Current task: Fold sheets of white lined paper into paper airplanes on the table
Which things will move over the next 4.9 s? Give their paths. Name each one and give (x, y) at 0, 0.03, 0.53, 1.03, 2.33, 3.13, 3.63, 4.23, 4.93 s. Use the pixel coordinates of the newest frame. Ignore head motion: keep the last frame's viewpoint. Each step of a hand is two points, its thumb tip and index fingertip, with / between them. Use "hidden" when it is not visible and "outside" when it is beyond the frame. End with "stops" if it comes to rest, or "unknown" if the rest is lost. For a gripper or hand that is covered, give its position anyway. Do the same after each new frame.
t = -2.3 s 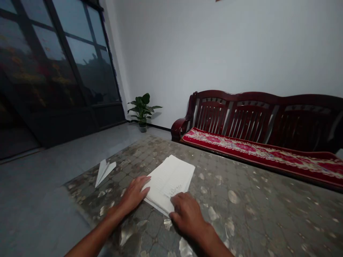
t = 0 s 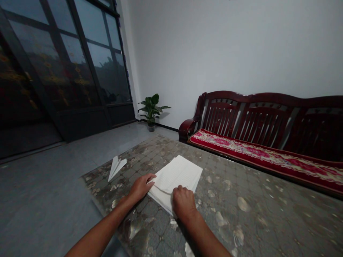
white lined paper sheet: hidden hidden hidden hidden (183, 186) (218, 181) (194, 181) (185, 180) (174, 177)
stack of white lined paper: (176, 181) (176, 181) (175, 181) (169, 181) (163, 166) (163, 164) (171, 169) stops
lined paper sheet with handwriting: hidden hidden hidden hidden hidden (217, 187) (186, 198) (168, 200) (168, 186)
left hand: (152, 183)/(155, 178) (152, 182)/(155, 177) (160, 175)/(160, 169) (150, 176)/(148, 168) (164, 179)/(167, 177) (160, 181)/(166, 178) (171, 176)/(176, 182) (166, 182)/(168, 177) (156, 170)/(161, 167)
right hand: (178, 197)/(176, 196) (179, 196)/(177, 195) (180, 195)/(176, 195) (191, 204)/(192, 190) (178, 214)/(180, 191) (232, 198)/(229, 200) (199, 206)/(193, 199) (175, 196)/(172, 192) (193, 202)/(193, 183)

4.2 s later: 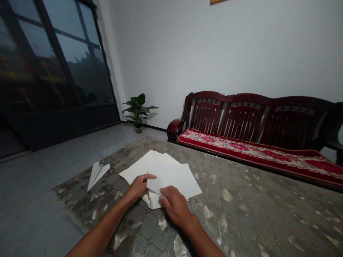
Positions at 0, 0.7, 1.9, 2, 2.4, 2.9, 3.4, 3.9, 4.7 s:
white lined paper sheet: (173, 180) (161, 178) (229, 195) (228, 193) (227, 194) (227, 197) stops
lined paper sheet with handwriting: (156, 202) (155, 187) stops
left hand: (153, 184)/(155, 179) (142, 172)/(147, 169) (209, 193)/(208, 194) (207, 190)/(204, 191) (204, 190)/(202, 191) (203, 192)/(201, 192) (204, 189)/(202, 188) stops
right hand: (163, 197)/(160, 193) (181, 200)/(181, 181) (259, 213)/(256, 218) (257, 207)/(257, 217) (252, 201)/(256, 211) (256, 206)/(258, 212) (257, 206)/(259, 211) stops

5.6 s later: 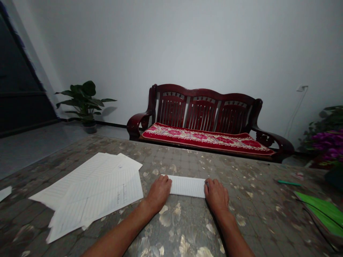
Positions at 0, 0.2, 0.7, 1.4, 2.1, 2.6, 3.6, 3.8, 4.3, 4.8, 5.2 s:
white lined paper sheet: (186, 186) (186, 186) (185, 186) (186, 185) (185, 186) (187, 186) (184, 177) (187, 177) (184, 203) (179, 206) (179, 202)
left hand: (169, 186)/(170, 187) (171, 189)/(175, 185) (187, 200)/(185, 183) (180, 201)/(183, 184) (174, 199)/(174, 182) (172, 186)/(172, 169) (185, 165)/(185, 163) (189, 172)/(189, 167) (178, 194)/(179, 198) (169, 202)/(170, 200) (171, 190)/(176, 190)
right hand: (207, 186)/(207, 184) (207, 185)/(207, 184) (207, 185)/(207, 183) (175, 184)/(177, 174) (201, 189)/(205, 179) (207, 188)/(209, 181) (215, 181)/(211, 169) (206, 183)/(201, 171) (201, 193)/(198, 181) (196, 208)/(186, 201) (197, 205)/(189, 200)

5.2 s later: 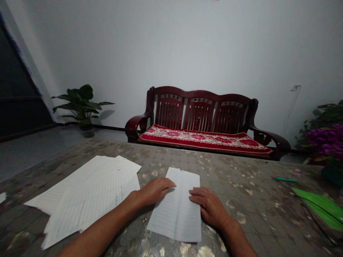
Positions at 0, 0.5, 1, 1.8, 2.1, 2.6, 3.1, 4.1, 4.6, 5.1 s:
white lined paper sheet: (178, 203) (178, 203) (178, 202) (177, 201) (180, 194) (185, 184) (185, 182) stops
left hand: (170, 191)/(176, 190) (186, 190)/(186, 176) (177, 177)/(176, 170) (172, 172)/(173, 166) (155, 183)/(168, 180) (161, 196)/(172, 190) (169, 188)/(167, 195) (172, 189)/(170, 193) (172, 190)/(171, 192) (171, 185)/(168, 191)
right hand: (197, 205)/(189, 200) (197, 204)/(189, 199) (197, 204)/(190, 199) (197, 204)/(190, 199) (199, 200)/(192, 196) (200, 193)/(194, 189) (200, 187)/(202, 198) (204, 187)/(203, 190) (203, 182)/(202, 188) (203, 184)/(205, 188)

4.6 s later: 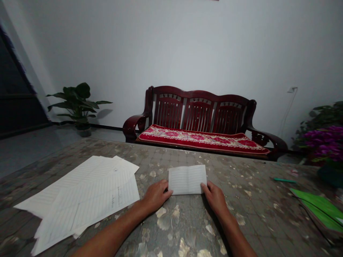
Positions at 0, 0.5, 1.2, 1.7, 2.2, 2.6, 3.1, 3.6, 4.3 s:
left hand: (170, 191)/(170, 193) (170, 186)/(167, 192) (172, 184)/(167, 191) (168, 186)/(167, 190) (169, 185)/(168, 187) (168, 185)/(171, 178) (182, 188)/(185, 189) (188, 188)/(186, 176) (184, 188)/(183, 176)
right hand: (202, 183)/(201, 189) (202, 185)/(204, 189) (202, 184)/(204, 188) (201, 184)/(203, 188) (201, 183)/(203, 187) (201, 184)/(203, 184) (201, 183)/(204, 180) (202, 184)/(205, 179) (185, 187)/(188, 177)

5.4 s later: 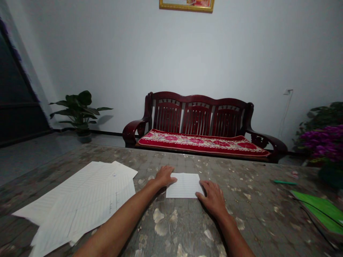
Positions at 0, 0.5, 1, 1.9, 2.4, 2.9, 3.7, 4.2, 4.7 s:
white lined paper sheet: (184, 186) (182, 190) (181, 197) (181, 185) (177, 185) (173, 187) (179, 195) (179, 192) (181, 187)
left hand: (175, 180)/(175, 171) (180, 179)/(177, 177) (179, 188)/(178, 184) (168, 170)/(169, 165) (176, 204)/(183, 195) (167, 205)/(172, 195) (172, 191)/(173, 189) (163, 202)/(173, 195) (168, 192)/(165, 197)
right hand: (200, 192)/(200, 182) (199, 192)/(198, 182) (200, 191)/(200, 182) (195, 191)/(190, 186) (188, 199)/(183, 195) (186, 203)/(180, 200) (191, 196)/(186, 182) (191, 198)/(184, 196) (189, 191)/(191, 198)

